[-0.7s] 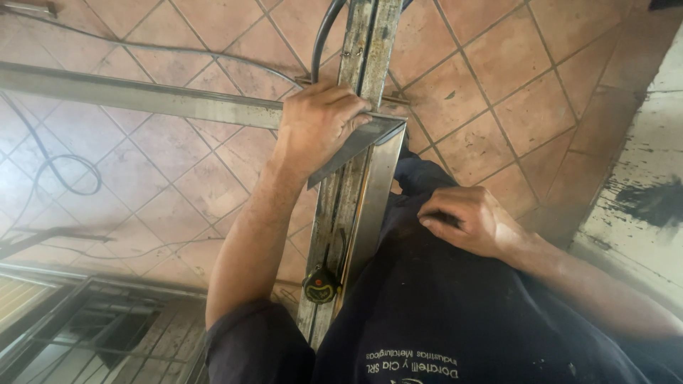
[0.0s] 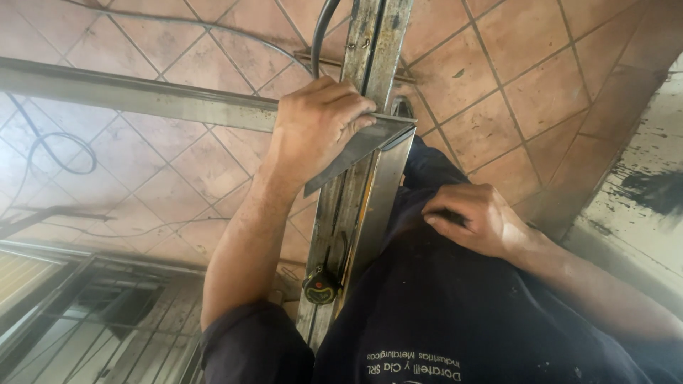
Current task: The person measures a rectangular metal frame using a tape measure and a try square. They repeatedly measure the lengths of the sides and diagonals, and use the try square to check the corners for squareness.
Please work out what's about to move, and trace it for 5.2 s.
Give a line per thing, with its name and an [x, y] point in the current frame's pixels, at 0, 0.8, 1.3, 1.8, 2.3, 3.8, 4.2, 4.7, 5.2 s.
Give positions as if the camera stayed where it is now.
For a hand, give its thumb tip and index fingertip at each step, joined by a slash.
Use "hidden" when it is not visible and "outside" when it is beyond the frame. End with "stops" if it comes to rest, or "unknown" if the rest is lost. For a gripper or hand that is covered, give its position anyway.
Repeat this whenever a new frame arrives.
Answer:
left hand: [377, 115]/[369, 111] [374, 115]/[367, 112] [377, 120]/[368, 114] [379, 117]/[368, 114] [373, 127]/[367, 112] [372, 121]/[367, 106] [351, 182]/[326, 145] [273, 283]/[272, 240] [92, 349]/[99, 305]
right hand: [426, 214]/[421, 214] [426, 210]/[421, 211] [426, 212]/[420, 212] [427, 213]/[422, 214] [426, 217]/[425, 213] [430, 229]/[428, 224] [428, 240]/[419, 227] [401, 253]/[380, 241] [370, 272]/[350, 263]

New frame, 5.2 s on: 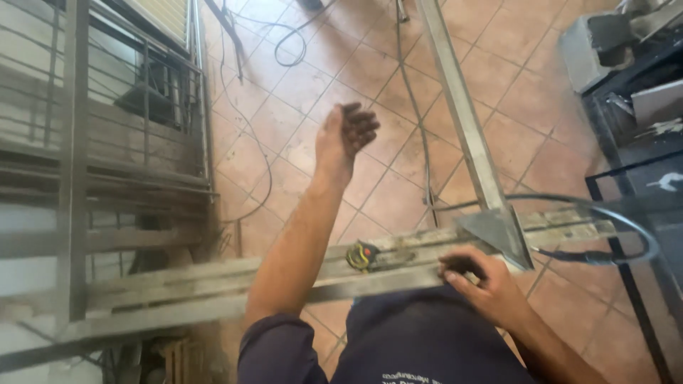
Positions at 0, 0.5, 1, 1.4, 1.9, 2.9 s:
long thin metal rod: hidden hidden hidden hidden [644, 380] [640, 338]
left hand: [335, 107]/[359, 106] outside outside [452, 225]/[462, 233] [516, 253]/[526, 238] [493, 257]/[517, 254]
right hand: [448, 276]/[442, 260] [440, 266]/[436, 264] [445, 265]/[441, 263] [535, 249]/[571, 233] outside [680, 365]/[646, 381]

